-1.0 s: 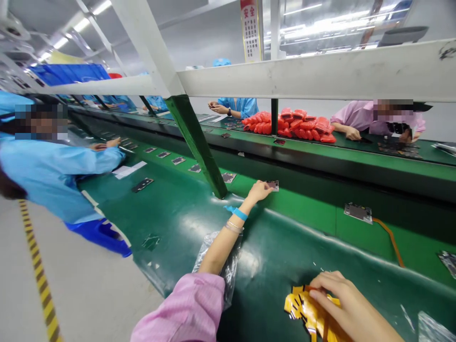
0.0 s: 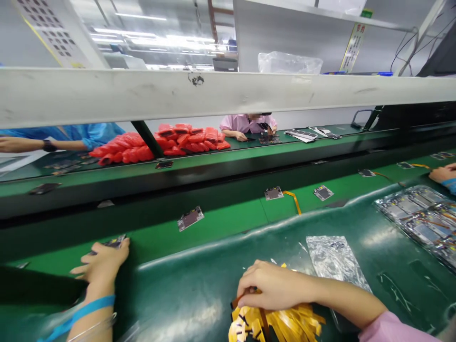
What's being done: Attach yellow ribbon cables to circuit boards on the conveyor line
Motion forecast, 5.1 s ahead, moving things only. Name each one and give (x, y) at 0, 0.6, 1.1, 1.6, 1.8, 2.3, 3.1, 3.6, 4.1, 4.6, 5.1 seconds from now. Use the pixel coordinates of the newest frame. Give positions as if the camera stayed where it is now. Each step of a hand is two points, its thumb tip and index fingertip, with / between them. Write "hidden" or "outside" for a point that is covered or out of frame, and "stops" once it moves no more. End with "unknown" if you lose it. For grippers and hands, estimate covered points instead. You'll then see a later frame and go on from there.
gray circuit board: (115, 242) (143, 237) (231, 269) (228, 276) (229, 278) (212, 286) (224, 302) (221, 302) (220, 304) stops
yellow ribbon cable: hidden (254, 284) (260, 250) (252, 258) (248, 262) (237, 273) (227, 277) stops
right hand: (236, 309)/(238, 310) (241, 274)/(242, 286) (250, 255)/(253, 257) (254, 259)/(255, 265) (256, 264)/(255, 269) (252, 263)/(268, 276) (247, 296)/(261, 307) (245, 297)/(256, 308) (242, 305)/(256, 312) (244, 300)/(255, 312) (245, 296)/(256, 305)

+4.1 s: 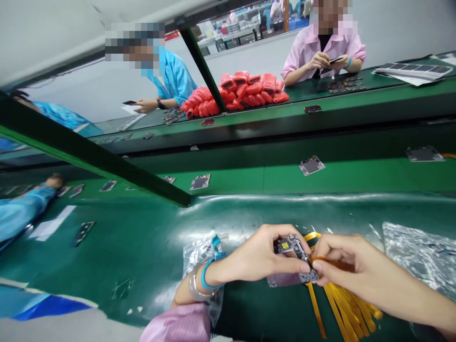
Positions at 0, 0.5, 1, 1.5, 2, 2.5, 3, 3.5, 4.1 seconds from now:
gray circuit board: (291, 260) (290, 259) (289, 258) (286, 249) (280, 242) (271, 169) (315, 183) stops
gray circuit board: (168, 180) (168, 180) (168, 180) (168, 180) (168, 180) (168, 180) (194, 183) (208, 178) (217, 182)
yellow ribbon cable: (336, 264) (331, 260) (333, 258) (328, 251) (317, 238) (313, 179) (344, 182) stops
left hand: (314, 278)/(308, 257) (314, 271)/(307, 254) (309, 261)/(307, 250) (307, 250)/(301, 244) (303, 230)/(304, 229) (238, 167)/(239, 166) (213, 179)/(207, 176) (214, 178)/(210, 174) (222, 176)/(219, 172)
right hand: (306, 265)/(320, 277) (308, 261)/(317, 275) (308, 258)/(319, 270) (305, 250)/(315, 262) (302, 242)/(305, 241) (298, 164)/(305, 160) (300, 244)/(301, 246) (305, 259)/(309, 267) (330, 257)/(330, 256)

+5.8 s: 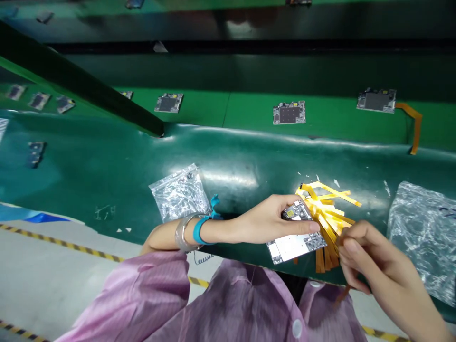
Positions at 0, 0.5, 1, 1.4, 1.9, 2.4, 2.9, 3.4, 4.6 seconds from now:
gray circuit board: (295, 235) (283, 246) (283, 247) (282, 245) (277, 236) (258, 115) (302, 64) stops
gray circuit board: (126, 95) (126, 95) (126, 95) (126, 95) (126, 95) (126, 95) (126, 95) (126, 95) (194, 102)
yellow ribbon cable: (345, 258) (325, 256) (324, 257) (320, 253) (335, 248) (326, 150) hidden hidden hidden
left hand: (322, 230)/(319, 224) (311, 257)/(317, 241) (313, 258)/(318, 242) (310, 257)/(299, 246) (317, 231)/(300, 235) (238, 108)/(241, 113) (227, 106)/(229, 103) (232, 96)/(237, 100) (208, 89)/(202, 78)
right hand: (337, 243)/(344, 254) (315, 255)/(321, 274) (313, 257)/(318, 274) (309, 255)/(313, 272) (321, 231)/(307, 237) (293, 120)/(293, 127) (319, 144)/(315, 146) (312, 191)/(316, 194) (314, 189)/(313, 192)

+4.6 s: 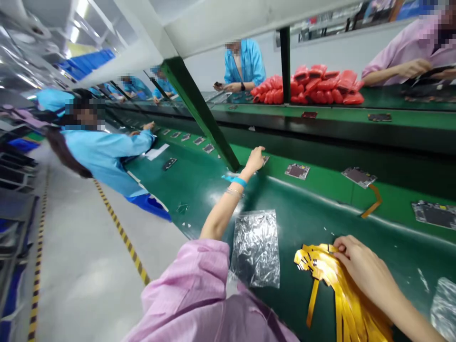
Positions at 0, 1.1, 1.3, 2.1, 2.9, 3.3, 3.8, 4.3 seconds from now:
gray circuit board: (262, 161) (334, 171) (349, 191) (346, 229) (357, 245) (346, 236) (339, 250) (336, 248)
yellow ribbon cable: hidden hidden hidden (391, 236) (392, 263) (412, 289) (376, 259) (370, 256)
left hand: (272, 155)/(270, 149) (329, 168)/(322, 166) (354, 182)/(339, 182) (361, 225)/(346, 224) (375, 241)/(351, 237) (380, 247)/(356, 235) (363, 266)/(369, 259) (364, 265)/(340, 248)
right hand: (337, 249)/(336, 253) (335, 250)/(335, 254) (335, 249)/(333, 250) (393, 246)/(390, 245) (384, 252)/(385, 253) (398, 268)/(398, 290) (371, 275)/(375, 301) (358, 270)/(359, 292)

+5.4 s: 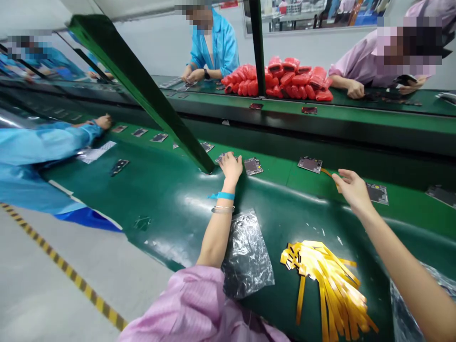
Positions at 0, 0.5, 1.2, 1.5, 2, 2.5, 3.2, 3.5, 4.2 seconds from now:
gray circuit board: (224, 159) (230, 159) (266, 172) (308, 187) (315, 253) (303, 246) (308, 251) (306, 262) (298, 280)
yellow ribbon cable: (333, 179) (378, 199) stops
yellow ribbon cable: hidden hidden hidden hidden hidden (329, 247) (335, 274) (346, 281) (334, 286)
right hand: (332, 170)/(333, 171) (302, 248)/(304, 252) (306, 235)/(306, 243) (303, 253)/(305, 254) (319, 249)/(315, 252) (328, 242)/(322, 241) (325, 254)/(323, 258) (330, 268)/(327, 251) (318, 285)/(326, 302)

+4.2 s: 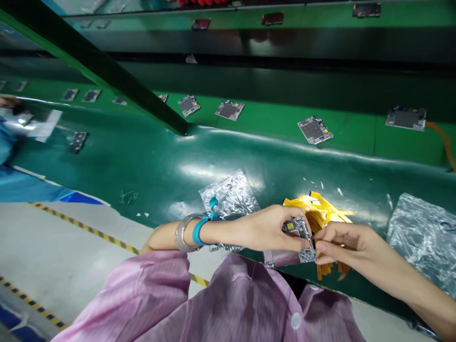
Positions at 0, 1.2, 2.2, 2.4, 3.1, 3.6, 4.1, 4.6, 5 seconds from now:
gray circuit board: (291, 242) (290, 231) (315, 110) stops
gray circuit board: (229, 110) (229, 110) (269, 115) (270, 116) (301, 191) (309, 220) (299, 238) (294, 244) (294, 241)
yellow ribbon cable: (333, 247) (334, 234) (334, 135) stops
yellow ribbon cable: hidden hidden hidden hidden (344, 192) (344, 217) (352, 245) (337, 249) (339, 254)
left hand: (311, 247)/(307, 240) (318, 221)/(310, 224) (270, 128)/(274, 103) (272, 130)/(272, 109) (305, 183)/(289, 177) (320, 211)/(299, 204) (327, 233)/(313, 219) (317, 255)/(314, 241) (317, 254)/(313, 241)
right hand: (314, 244)/(322, 257) (318, 224)/(310, 239) (328, 188)/(326, 190) (318, 198)/(321, 199) (333, 194)/(330, 186) (328, 209)/(327, 210) (333, 227)/(336, 244) (315, 259)/(324, 258) (316, 255)/(326, 257)

